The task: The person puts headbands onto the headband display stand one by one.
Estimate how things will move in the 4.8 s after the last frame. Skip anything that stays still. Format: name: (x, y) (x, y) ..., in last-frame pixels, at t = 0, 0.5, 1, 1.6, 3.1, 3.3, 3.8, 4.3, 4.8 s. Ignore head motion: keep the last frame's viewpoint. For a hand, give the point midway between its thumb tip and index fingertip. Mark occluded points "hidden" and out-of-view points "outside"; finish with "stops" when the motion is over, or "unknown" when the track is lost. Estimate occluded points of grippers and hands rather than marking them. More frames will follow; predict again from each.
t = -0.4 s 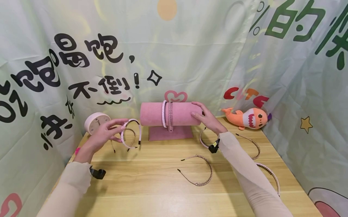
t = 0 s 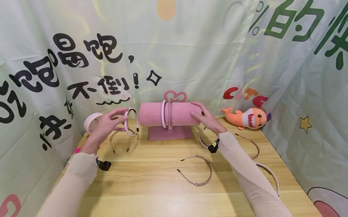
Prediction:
white toothed headband: (130, 121) (136, 115) (140, 114) (140, 114) (149, 114) (152, 114) (157, 114) stops
left hand: (130, 113) (138, 107) (143, 105) (143, 104) (151, 106) (155, 106) (159, 107) (157, 106) (136, 108)

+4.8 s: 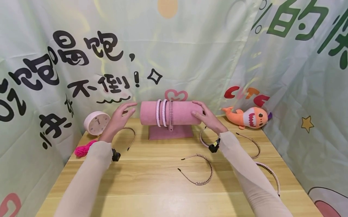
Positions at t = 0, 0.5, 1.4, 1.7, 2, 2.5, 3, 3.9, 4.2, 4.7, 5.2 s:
pink wavy headband: (123, 137) (123, 137) (123, 137) (123, 138) (123, 139) (125, 139) (124, 140) (124, 145) (124, 146) (125, 137) (130, 120)
left hand: (137, 107) (127, 119) (122, 131) (121, 133) (121, 133) (121, 135) (118, 136) (117, 138) (117, 136) (119, 127) (127, 113)

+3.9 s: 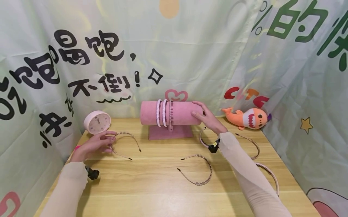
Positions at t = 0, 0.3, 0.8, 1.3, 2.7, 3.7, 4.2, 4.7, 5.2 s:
pink wavy headband: (125, 145) (125, 145) (125, 136) (130, 119) (143, 113) (151, 113) (139, 123) stops
left hand: (117, 138) (117, 135) (119, 126) (127, 112) (146, 105) (155, 107) (146, 103) (145, 104) (140, 107)

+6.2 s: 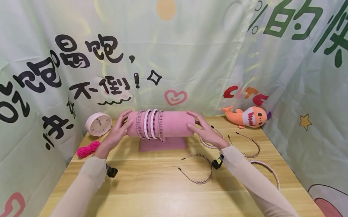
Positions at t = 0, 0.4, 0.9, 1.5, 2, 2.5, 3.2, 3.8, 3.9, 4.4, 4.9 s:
pink wavy headband: (198, 169) (198, 169) (198, 169) (197, 168) (198, 168) (199, 167) (200, 167) (201, 164) (201, 164) stops
right hand: (191, 118) (203, 129) (210, 153) (209, 164) (209, 162) (211, 163) (210, 162) (209, 158) (210, 157) (212, 157) (214, 156)

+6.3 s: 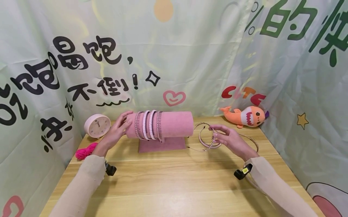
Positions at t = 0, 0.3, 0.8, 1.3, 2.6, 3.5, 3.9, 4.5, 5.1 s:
pink wavy headband: (202, 136) (201, 132) (197, 125) (195, 124) (188, 123) (180, 124) (175, 124) (171, 124) (170, 125)
right hand: (214, 131) (211, 126) (205, 119) (201, 117) (192, 115) (184, 118) (178, 117) (175, 118) (187, 114)

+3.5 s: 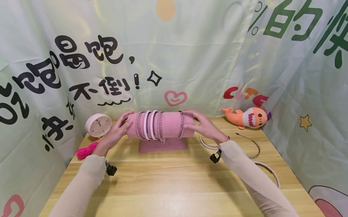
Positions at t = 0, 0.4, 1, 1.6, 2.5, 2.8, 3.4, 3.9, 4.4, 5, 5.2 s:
pink wavy headband: (182, 124) (176, 124) (172, 125) stops
right hand: (185, 118) (180, 118) (176, 118) (188, 115) (247, 127) (259, 134) (264, 150) (260, 153) (260, 153) (265, 153) (267, 152)

